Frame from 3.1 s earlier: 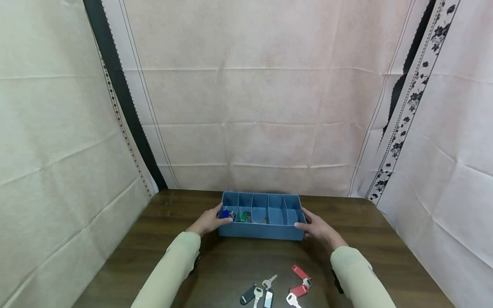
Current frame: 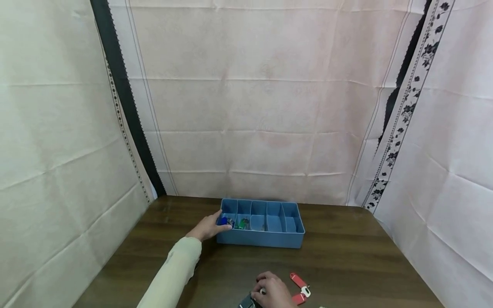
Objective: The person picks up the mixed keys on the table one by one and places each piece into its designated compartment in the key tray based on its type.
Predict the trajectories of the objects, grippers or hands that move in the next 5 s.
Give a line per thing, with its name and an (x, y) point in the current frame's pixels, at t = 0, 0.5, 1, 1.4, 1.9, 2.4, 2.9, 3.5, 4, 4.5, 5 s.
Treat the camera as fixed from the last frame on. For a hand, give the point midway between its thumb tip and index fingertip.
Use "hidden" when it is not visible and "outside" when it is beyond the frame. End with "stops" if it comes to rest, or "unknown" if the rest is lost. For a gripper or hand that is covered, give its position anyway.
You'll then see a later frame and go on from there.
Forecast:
key with black tag: (250, 301) (252, 290) (258, 261) (268, 239) (274, 224) (275, 215) (278, 213) (273, 227) stops
right hand: (251, 295) (253, 280) (259, 254) (269, 233) (276, 217) (275, 209) (277, 206) (280, 207) (281, 209) (281, 214) (276, 231)

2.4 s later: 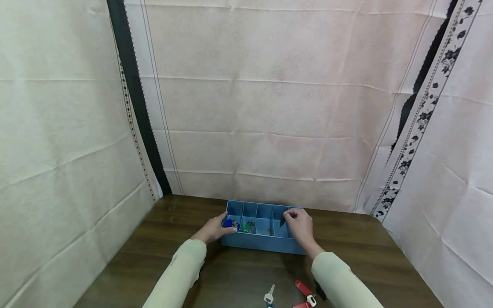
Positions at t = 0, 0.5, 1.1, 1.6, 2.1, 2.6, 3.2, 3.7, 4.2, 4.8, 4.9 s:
key with black tag: (283, 220) (285, 218) (280, 231) stops
right hand: (283, 214) (284, 211) (287, 211) (288, 214) (288, 218) (283, 237) (274, 273) (270, 299) (269, 306) stops

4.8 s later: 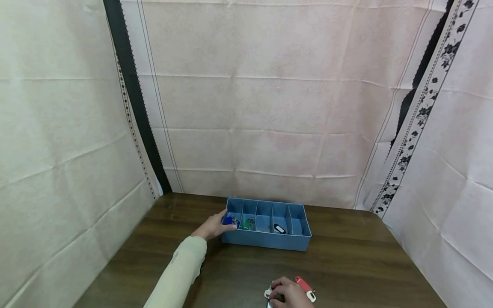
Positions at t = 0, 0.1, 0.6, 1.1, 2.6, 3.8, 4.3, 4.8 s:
key with black tag: (269, 299) (269, 299) (268, 299) (269, 297) (283, 227) (285, 212) (277, 223) (277, 223)
right hand: (268, 302) (268, 303) (266, 298) (266, 288) (284, 219) (287, 204) (292, 201) (293, 207)

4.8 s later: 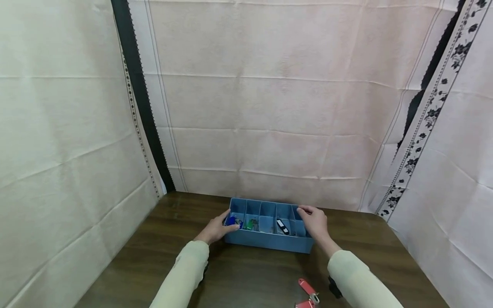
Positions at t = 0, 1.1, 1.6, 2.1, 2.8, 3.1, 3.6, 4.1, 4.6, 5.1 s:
key with red tag: (308, 288) (308, 288) (308, 288) (308, 288) (308, 288) (308, 288) (308, 288) (306, 287) (307, 280) (312, 263)
right hand: (297, 208) (312, 234) (315, 253) (319, 271) (320, 291) (317, 294) (314, 295) (312, 291) (311, 275) (313, 254)

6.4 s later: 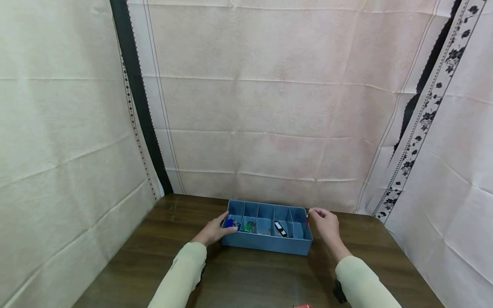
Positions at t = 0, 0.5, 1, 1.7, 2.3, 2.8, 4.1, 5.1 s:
key with red tag: (307, 220) (305, 218) (297, 235) stops
right hand: (308, 210) (305, 209) (308, 208) (308, 220) (306, 244) (303, 267) (297, 301) (294, 303)

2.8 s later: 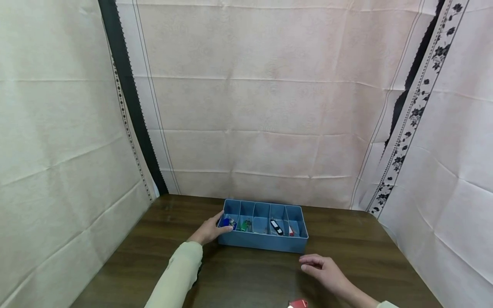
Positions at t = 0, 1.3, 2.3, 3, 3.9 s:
right hand: (298, 263) (292, 297) (290, 299) (289, 300) (291, 293)

